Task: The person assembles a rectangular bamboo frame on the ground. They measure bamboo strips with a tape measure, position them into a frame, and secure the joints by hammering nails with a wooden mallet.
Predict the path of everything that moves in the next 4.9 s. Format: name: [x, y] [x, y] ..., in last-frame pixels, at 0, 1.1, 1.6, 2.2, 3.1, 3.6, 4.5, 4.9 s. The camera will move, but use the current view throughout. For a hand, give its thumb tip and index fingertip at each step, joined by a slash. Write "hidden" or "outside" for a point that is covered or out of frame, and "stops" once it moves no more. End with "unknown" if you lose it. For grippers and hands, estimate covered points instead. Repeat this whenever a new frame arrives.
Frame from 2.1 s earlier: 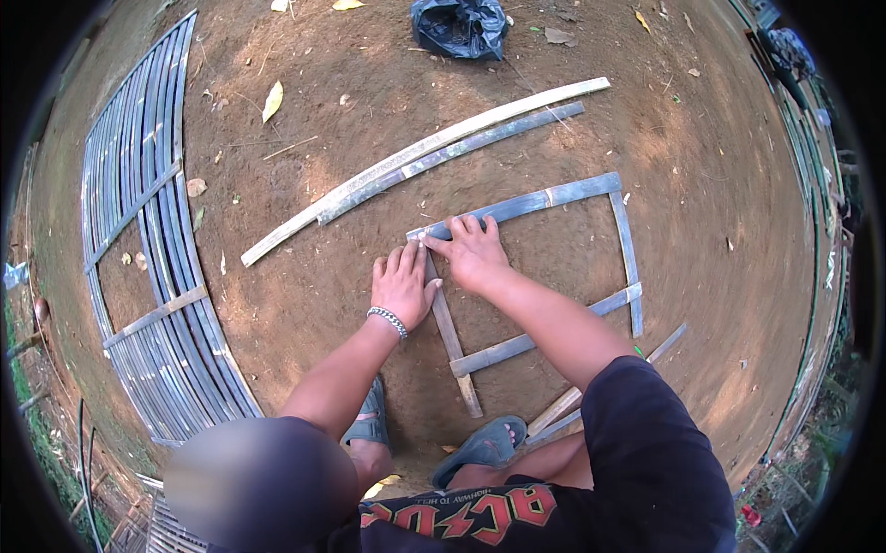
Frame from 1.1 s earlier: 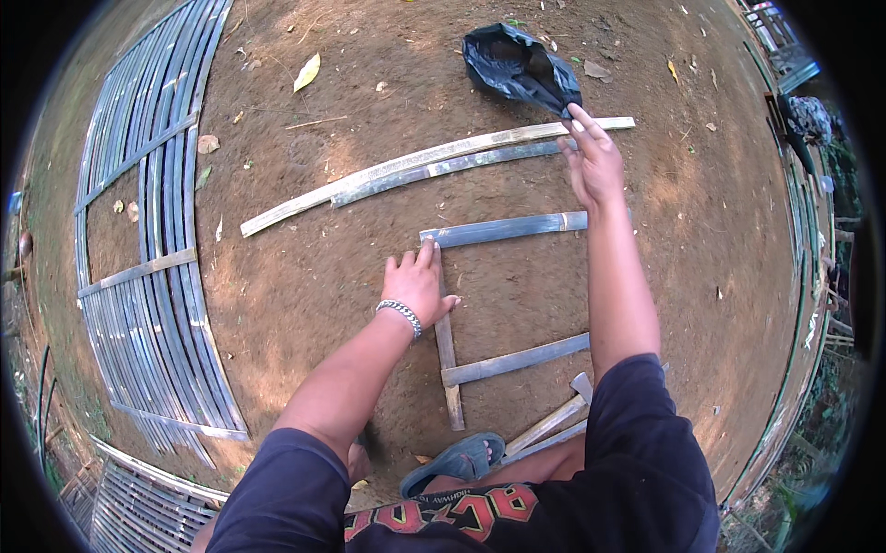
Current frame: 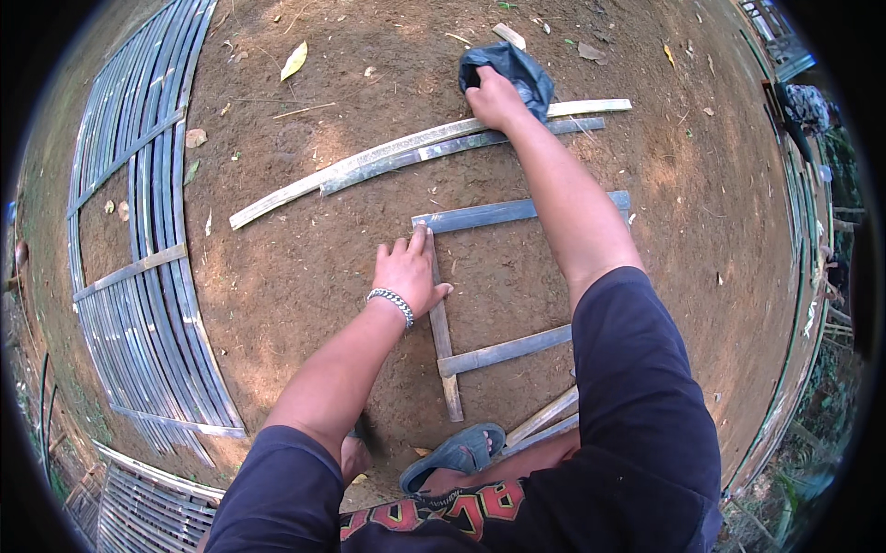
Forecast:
black plastic bag: [509, 76] [505, 104] stops
left hand: [443, 288]/[421, 233] [434, 264]/[421, 226] [414, 232]/[404, 221] [416, 226]/[408, 214] [416, 225]/[412, 217] stops
right hand: [471, 87]/[472, 75] [485, 126]/[488, 121] [426, 219]/[426, 214] [424, 222]/[424, 217] [434, 232]/[418, 219] stops

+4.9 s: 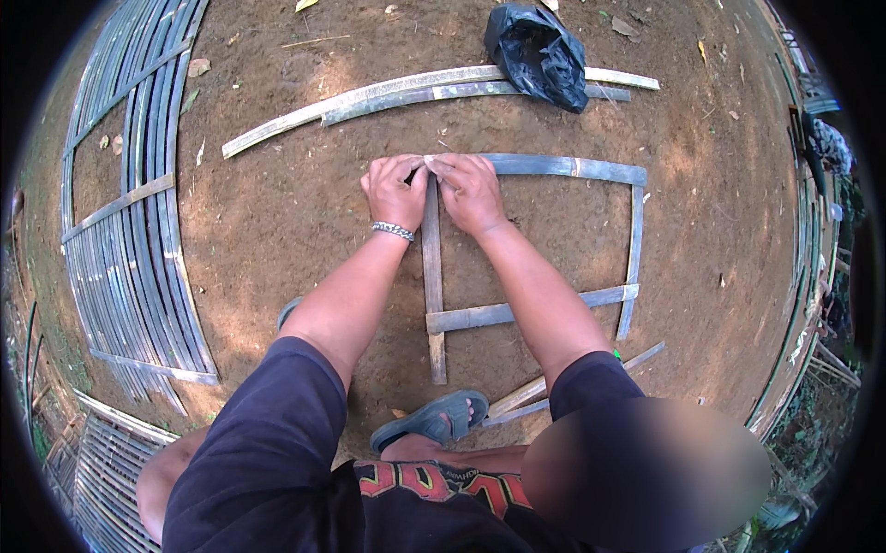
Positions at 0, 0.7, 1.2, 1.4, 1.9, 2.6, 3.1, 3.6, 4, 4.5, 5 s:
wooden-handled hatchet: [526, 391] [526, 391] [526, 391] [526, 391] [552, 379] [559, 379] [550, 321] [487, 282] [488, 283] [478, 271] [449, 195]
right hand: [445, 179]/[430, 166] [442, 181]/[426, 165] [436, 192]/[434, 164] [468, 272]/[482, 238] [522, 380]/[551, 374] [532, 390]/[555, 392] [532, 352]/[539, 338] [483, 320]/[489, 304] [481, 320]/[492, 303] [475, 313]/[489, 290] [473, 260]/[487, 221]

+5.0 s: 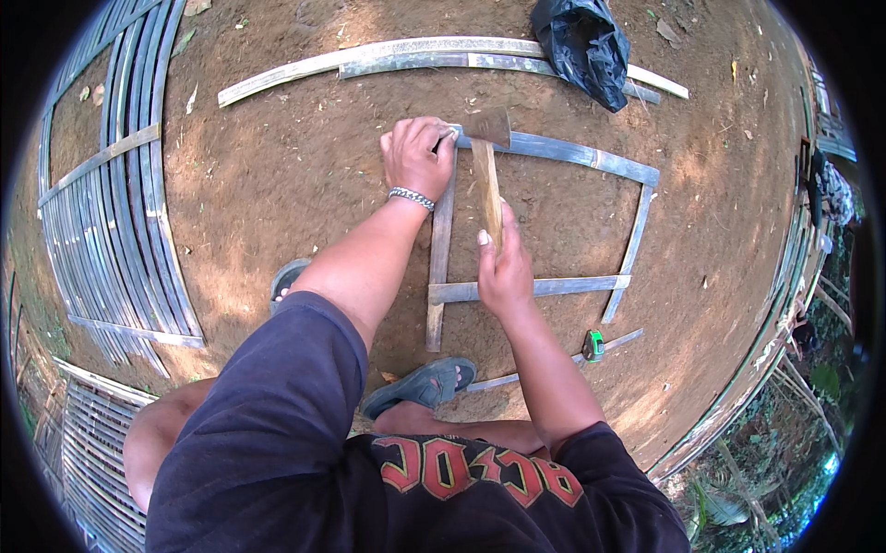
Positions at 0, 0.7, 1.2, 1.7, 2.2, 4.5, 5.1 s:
wooden-handled hatchet: [487, 182] [486, 179] [484, 177] [475, 181] [491, 187] [511, 224] [509, 223]
right hand: [485, 238]/[504, 200] [485, 230]/[501, 189] [484, 232]/[500, 192] [480, 233]/[494, 192] [486, 238]/[506, 202] [488, 261]/[512, 239] [489, 262]/[506, 242]

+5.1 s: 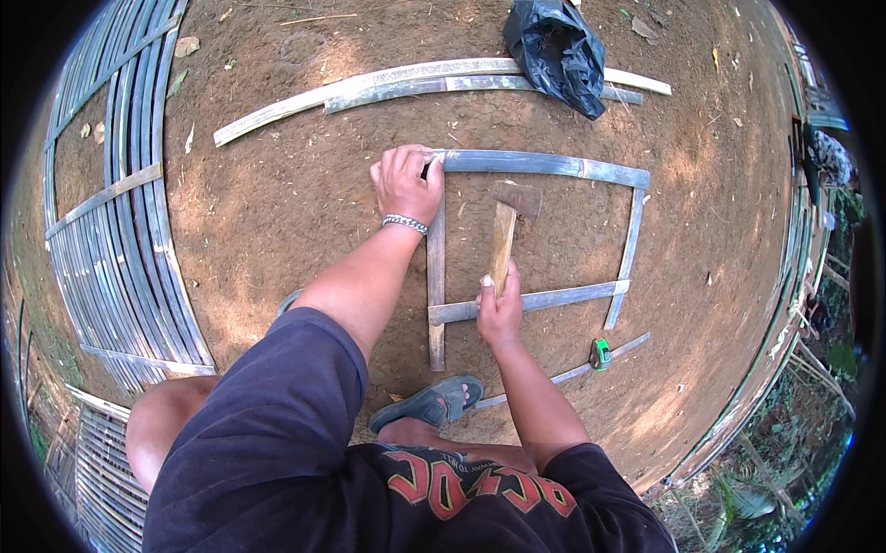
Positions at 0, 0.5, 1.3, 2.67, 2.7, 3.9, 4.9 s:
wooden-handled hatchet: [503, 241] [486, 221] [481, 194] [471, 200] [476, 197] [509, 199] [497, 197]
right hand: [487, 280]/[503, 260] [478, 277]/[496, 240] [484, 247]/[497, 205] [486, 248]/[501, 207] [487, 249]/[502, 207] [483, 245]/[499, 205] [487, 241]/[498, 209]

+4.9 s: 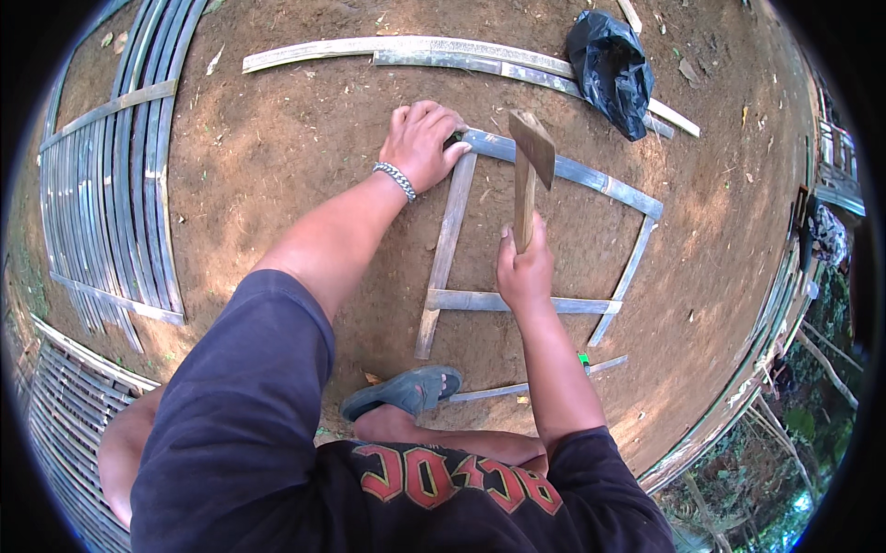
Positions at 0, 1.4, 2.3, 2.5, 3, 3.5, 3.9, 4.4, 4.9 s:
wooden-handled hatchet: [526, 189] [578, 263] stops
green tape measure: [583, 359] [583, 359] [583, 359] [583, 359] [583, 359] [573, 353] [558, 340] [475, 278] [365, 220]
left hand: [462, 148]/[459, 129] [594, 81]/[597, 79] [616, 58]/[614, 54] [606, 70]/[604, 62] [397, 240]/[399, 234] [321, 185]/[330, 193] [390, 196]/[389, 186] [421, 300]/[450, 265] [359, 249]/[373, 238]
right hand: [503, 232]/[521, 203] [518, 272]/[566, 271] [469, 326]/[493, 308] [453, 323]/[469, 302] [518, 343]/[530, 326] [563, 359]/[581, 356] [540, 351]/[563, 334] [478, 260]/[481, 261] [375, 223]/[378, 227]

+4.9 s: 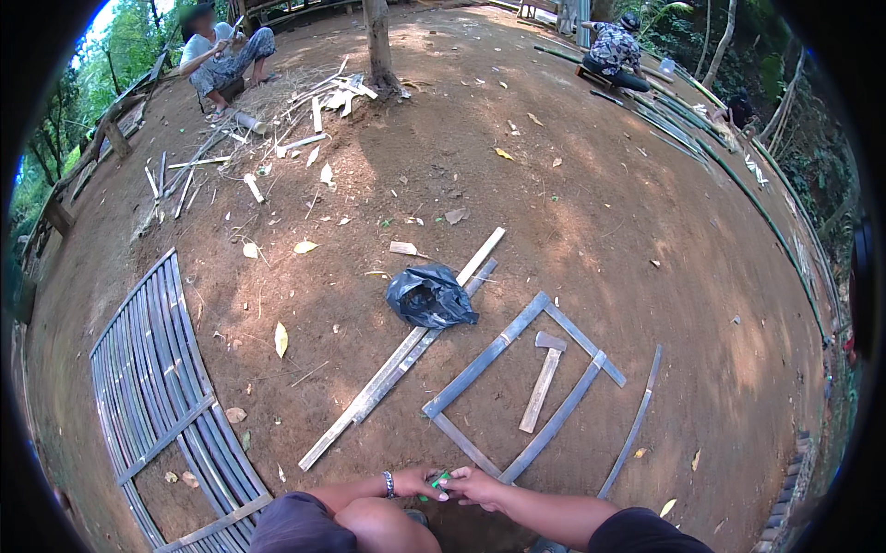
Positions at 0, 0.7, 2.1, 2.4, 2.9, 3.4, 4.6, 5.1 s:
green tape measure: [435, 485] [415, 496] [411, 419] [411, 421] [407, 431] stops
left hand: [446, 498]/[451, 488] [428, 488]/[422, 494] [425, 403]/[427, 411] [425, 404]/[428, 413] [423, 414]/[423, 422] [420, 419]/[420, 424] stops
right hand: [441, 482]/[446, 482] [494, 452]/[499, 451] [479, 510]/[486, 500] [482, 507]/[489, 497] [488, 506]/[494, 496] [485, 503]/[491, 494] stops

